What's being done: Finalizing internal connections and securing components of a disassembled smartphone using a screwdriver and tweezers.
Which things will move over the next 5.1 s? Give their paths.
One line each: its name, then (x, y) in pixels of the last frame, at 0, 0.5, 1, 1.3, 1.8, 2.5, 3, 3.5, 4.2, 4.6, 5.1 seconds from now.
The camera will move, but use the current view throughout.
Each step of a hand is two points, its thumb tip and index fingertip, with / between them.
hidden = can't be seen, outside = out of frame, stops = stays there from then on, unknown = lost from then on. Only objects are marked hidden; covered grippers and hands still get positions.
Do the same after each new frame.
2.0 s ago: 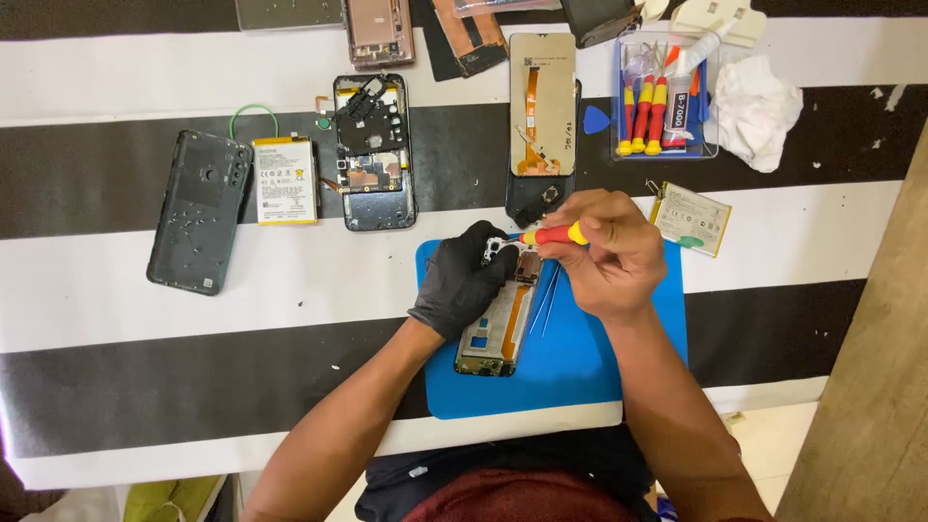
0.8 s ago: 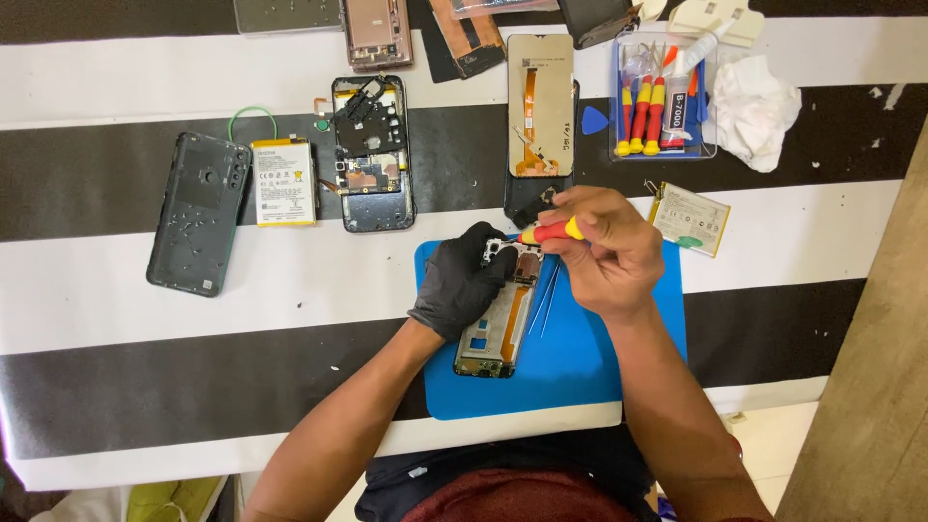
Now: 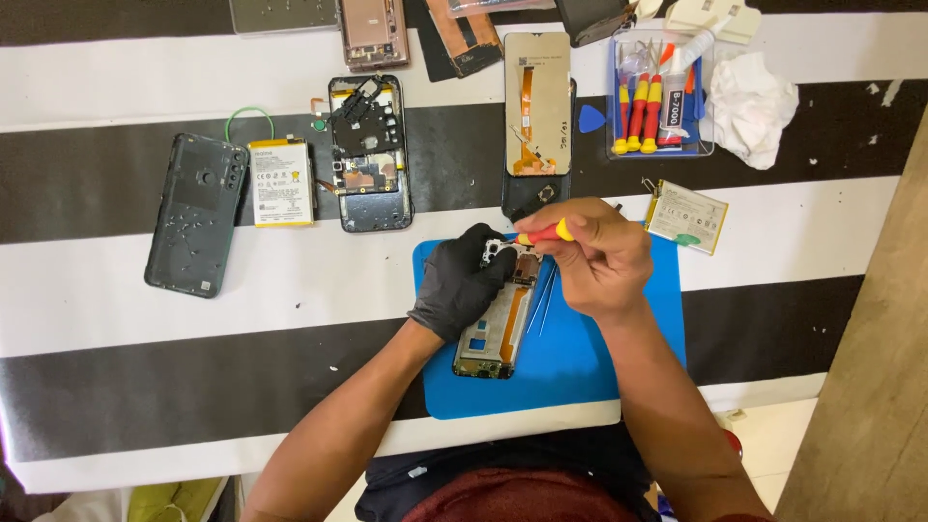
right hand: (539, 243)/(544, 230) (535, 244)/(554, 224) (536, 246)/(561, 232) (545, 244)/(582, 228) (562, 245)/(565, 236) (560, 244)/(562, 236) (559, 248)/(560, 240) (559, 250)/(561, 245) (556, 251)/(560, 243) (558, 251)/(565, 244) (557, 250)/(572, 240)

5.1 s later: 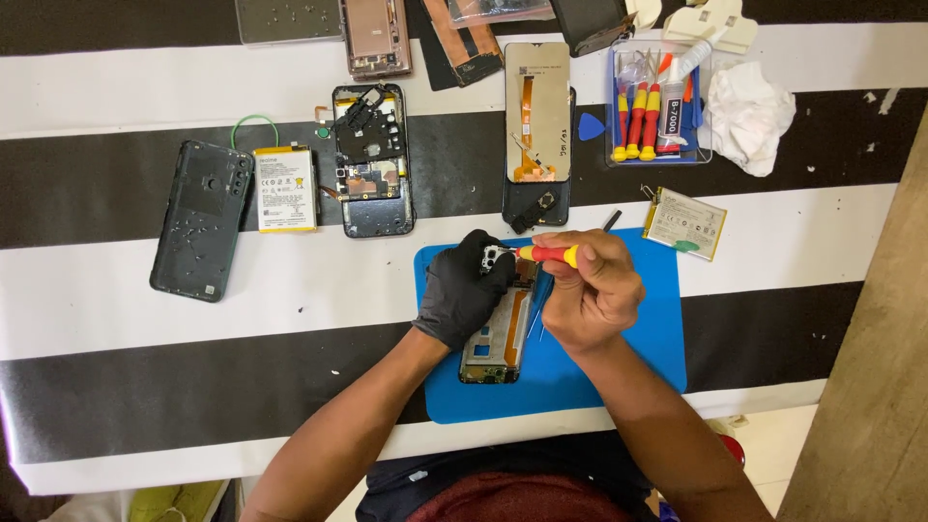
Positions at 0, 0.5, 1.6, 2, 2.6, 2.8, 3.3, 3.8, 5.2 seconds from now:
opened phone frame with orange flex cable: (499, 319) (498, 309) (488, 296) stops
red and yellow screwdriver: (545, 254) (674, 229) (583, 282) stops
metal tweezers: (539, 312) (539, 312) (539, 312) (559, 294) (656, 154) (601, 170) (598, 163) (601, 180) (581, 185)
left hand: (514, 254)/(503, 254) (504, 248)/(503, 245) (493, 235)/(489, 224) stops
right hand: (556, 255)/(570, 246) (703, 208)/(749, 208) (608, 234)/(621, 236) (536, 299)/(563, 308) (637, 162)/(640, 155) (579, 189)/(588, 170) (579, 187)/(593, 178) (580, 192)/(589, 189) (568, 195)/(582, 194)

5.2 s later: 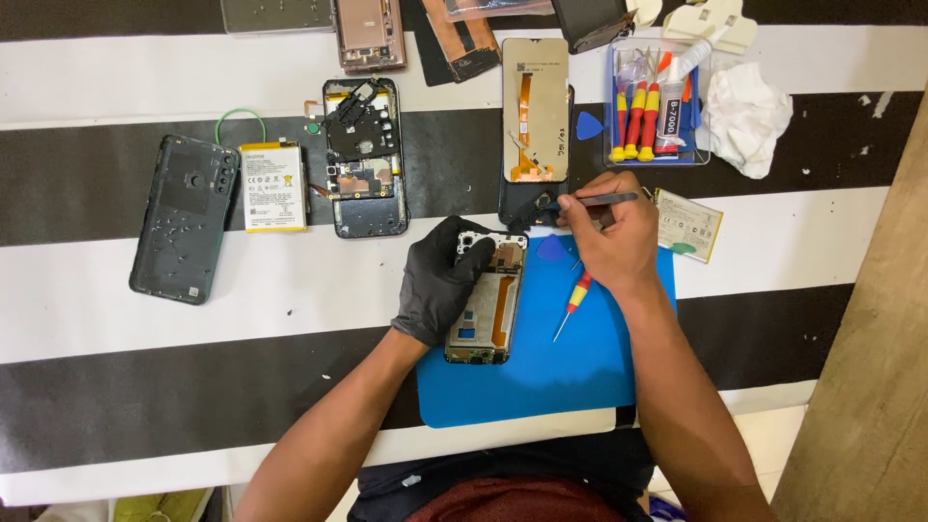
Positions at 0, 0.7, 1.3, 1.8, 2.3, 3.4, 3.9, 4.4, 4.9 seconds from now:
opened phone frame with orange flex cable: (486, 300) (498, 310) (512, 317) (511, 315) (509, 307) (500, 300) (493, 304) stops
metal tweezers: (596, 200) (610, 188) (602, 186) (604, 185) (626, 184) (605, 213) (594, 219) (581, 218) (577, 217)
left hand: (490, 238)/(485, 227) (527, 246)/(528, 228) (529, 263)/(528, 223) (537, 259)/(527, 221) (520, 256)/(512, 240) (512, 242)/(500, 224) (509, 234)/(492, 225) (513, 236)/(494, 224) (515, 245)/(491, 229)
right hand: (566, 198)/(581, 196) (582, 191)/(593, 192) (580, 186)/(587, 186) (585, 185)/(591, 185) (604, 182)/(607, 185) (586, 211)/(594, 208) (577, 218)/(583, 215) (563, 217)/(571, 216) (557, 217)/(565, 216)

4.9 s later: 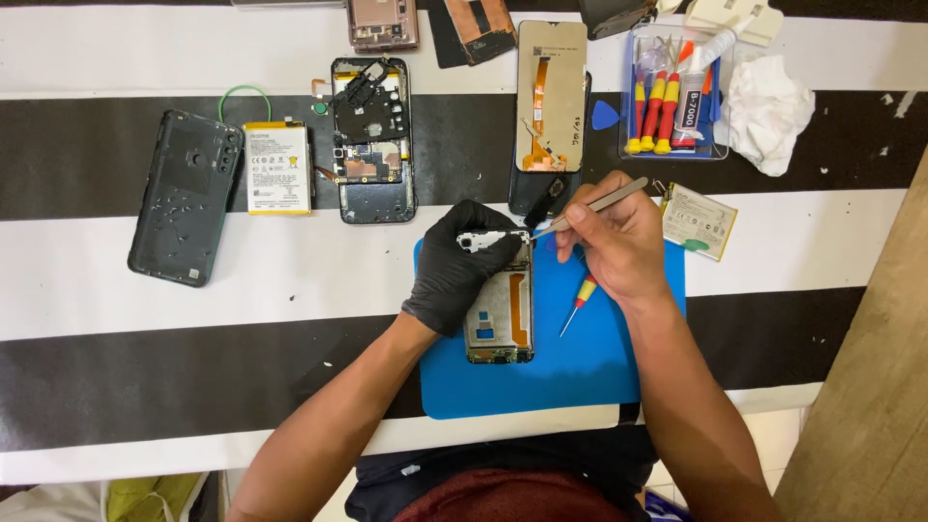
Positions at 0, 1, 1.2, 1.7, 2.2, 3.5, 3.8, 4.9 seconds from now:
red and yellow screwdriver: (586, 290) (586, 290) (586, 290) (586, 290) (586, 290) (606, 197) (590, 217) (560, 235)
metal tweezers: (592, 209) (596, 209) (595, 212) (599, 222) (610, 240) (544, 290) stops
right hand: (570, 208)/(578, 208) (571, 210)/(580, 211) (571, 212)/(582, 211) (565, 224)/(588, 222) (589, 260)/(621, 194) (592, 207)/(657, 158) (577, 229)/(650, 193) (544, 252)/(579, 235)

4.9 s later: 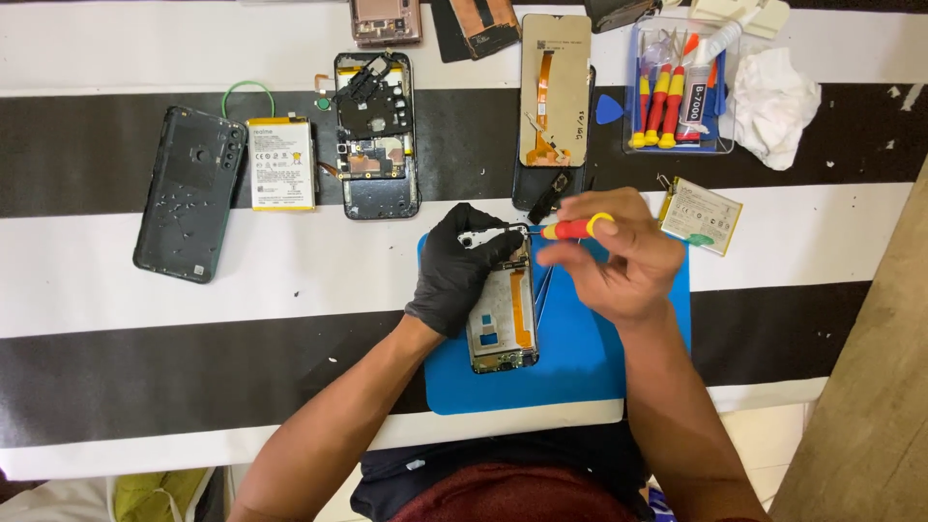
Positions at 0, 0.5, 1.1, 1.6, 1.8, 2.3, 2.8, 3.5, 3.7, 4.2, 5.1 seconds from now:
red and yellow screwdriver: (567, 229) (565, 231) (570, 231) (578, 231) (570, 226) (572, 234) (573, 234) (583, 231) stops
right hand: (551, 247)/(586, 229) (566, 239)/(567, 239) (563, 250)/(576, 241) (566, 245)/(589, 234) (572, 234)/(561, 229) (571, 240)/(565, 244) (577, 231)/(560, 238) (585, 229)/(585, 231) (589, 230)/(587, 236) (583, 229)/(609, 228) (578, 243)/(600, 235)

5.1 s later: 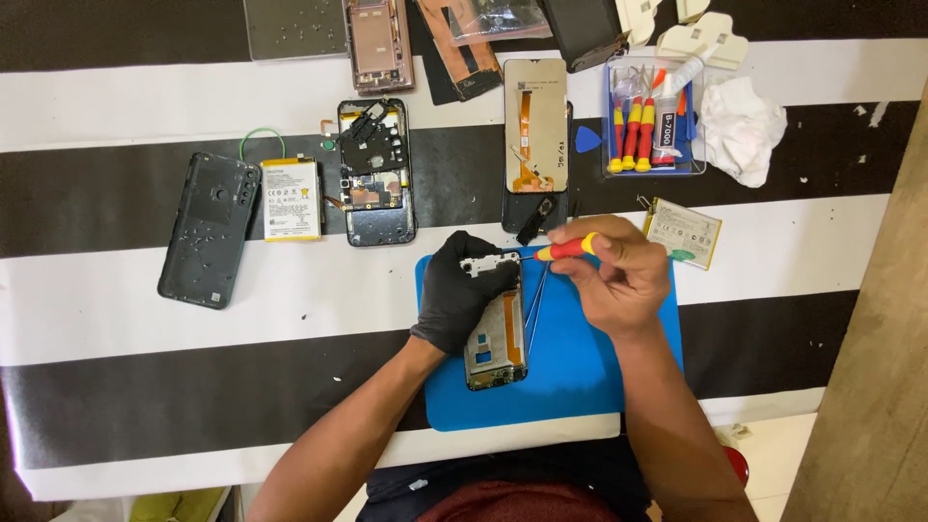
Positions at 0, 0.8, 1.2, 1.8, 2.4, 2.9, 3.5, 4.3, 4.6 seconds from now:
red and yellow screwdriver: (561, 251) (560, 249) (557, 256) (556, 257) (562, 263) (563, 254) (588, 237) (588, 243) (582, 248)
left hand: (515, 261)/(493, 249) (509, 254)/(488, 243) (506, 252)/(486, 243) (510, 255)/(488, 245) (510, 260)/(495, 249) (499, 256)/(496, 247) (496, 254)/(498, 243) (492, 260)/(500, 247) (511, 260)/(496, 252)
right hand: (557, 262)/(573, 253) (556, 257)/(584, 243) (561, 259)/(569, 244) (556, 262)/(574, 252) (562, 274)/(572, 265) (565, 263)/(585, 246) (604, 248)/(641, 220) (599, 252)/(642, 231) (580, 262)/(635, 240)

